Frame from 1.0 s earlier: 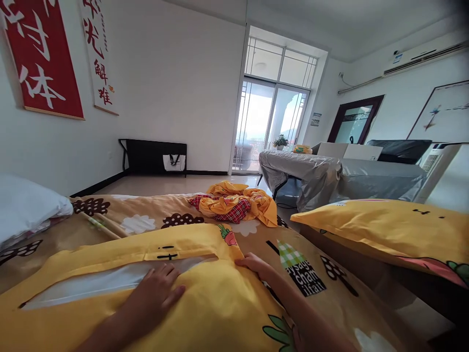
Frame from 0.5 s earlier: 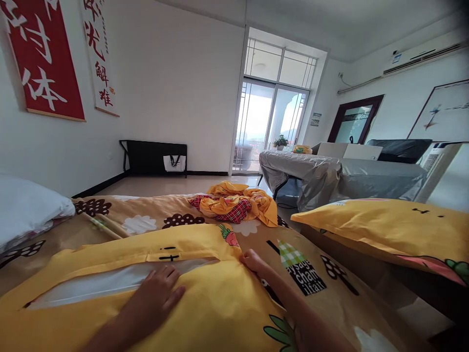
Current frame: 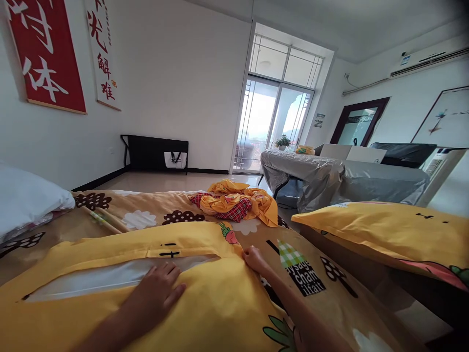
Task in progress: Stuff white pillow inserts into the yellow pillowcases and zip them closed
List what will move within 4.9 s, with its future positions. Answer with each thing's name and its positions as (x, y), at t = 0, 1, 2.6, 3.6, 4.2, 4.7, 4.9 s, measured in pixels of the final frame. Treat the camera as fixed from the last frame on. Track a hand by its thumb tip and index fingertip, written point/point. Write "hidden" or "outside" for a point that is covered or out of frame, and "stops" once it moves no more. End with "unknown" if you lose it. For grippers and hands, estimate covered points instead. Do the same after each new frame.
yellow cartoon pillowcase: (139, 286) (142, 285) (143, 287) (142, 289) (146, 294) (154, 299) (158, 297)
left hand: (184, 282)/(183, 282) (186, 284)/(187, 285) (187, 282)/(185, 282) (186, 282)/(185, 281) (185, 282)/(185, 279) (182, 271)/(180, 268) (175, 268)/(168, 273)
right hand: (238, 252)/(241, 251) (244, 248)/(244, 249) (240, 246)/(238, 250) (238, 250)/(240, 251) (251, 304)/(249, 294) (272, 324)/(267, 309) (268, 294)/(263, 283)

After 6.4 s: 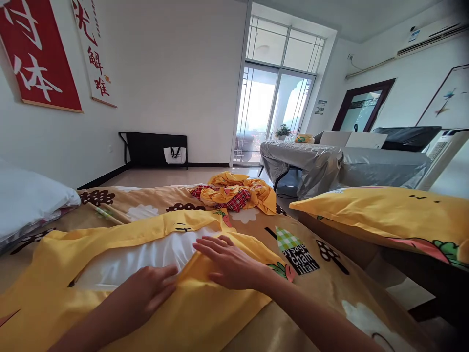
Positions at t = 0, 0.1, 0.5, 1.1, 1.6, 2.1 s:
yellow cartoon pillowcase: (143, 284) (141, 284) (137, 279) (132, 273) (159, 265) (156, 263)
white pillow insert: (139, 261) (137, 264) (152, 277) (170, 300) (171, 297) (172, 295)
left hand: (175, 287)/(176, 286) (170, 303)/(175, 289) unknown
right hand: (209, 276)/(195, 245) (201, 284)/(190, 254) (227, 306)/(227, 282) (278, 345)/(278, 349) (283, 328)/(289, 320) (273, 288)/(273, 292)

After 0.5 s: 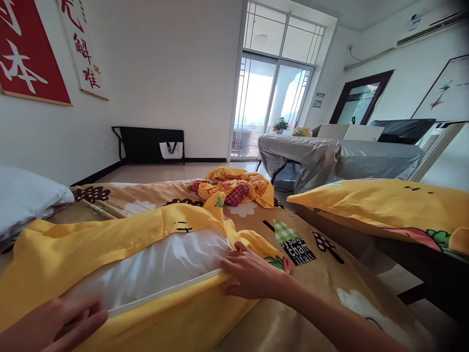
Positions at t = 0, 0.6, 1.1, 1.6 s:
yellow cartoon pillowcase: (136, 274) (131, 268) (157, 260) (155, 258)
white pillow insert: (150, 272) (169, 294) (170, 290) (171, 288)
right hand: (226, 297)/(227, 275) (277, 333)/(277, 336) (282, 318)/(288, 309) (272, 279)/(272, 283)

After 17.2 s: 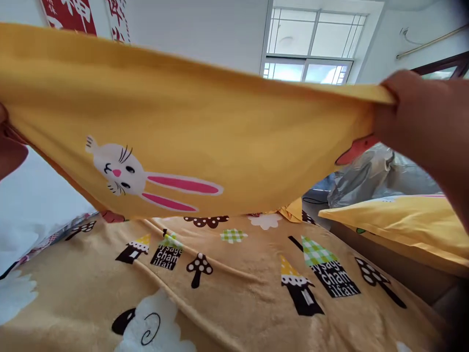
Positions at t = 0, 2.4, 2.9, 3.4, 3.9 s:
yellow cartoon pillowcase: (191, 137) (172, 293) (175, 279) (178, 276) (181, 274)
white pillow insert: hidden (181, 269) (137, 291) (143, 286) (146, 287)
right hand: (368, 109)/(371, 106) (255, 236)/(251, 225) (236, 245)/(231, 238) (255, 233)/(254, 236) (250, 241)/(251, 242)

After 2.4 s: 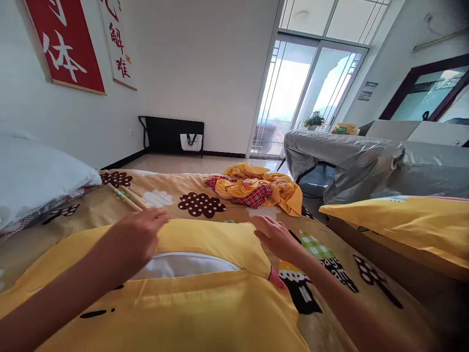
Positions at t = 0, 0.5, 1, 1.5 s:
yellow cartoon pillowcase: (161, 293) (165, 271) (170, 268) (172, 267)
white pillow insert: (172, 266) (121, 287) (127, 283) (131, 285)
left hand: (159, 225)/(174, 220) (226, 257)/(226, 242) stops
right hand: (256, 231)/(252, 218) (233, 237)/(228, 229) (253, 225)/(251, 228) (248, 233)/(248, 234)

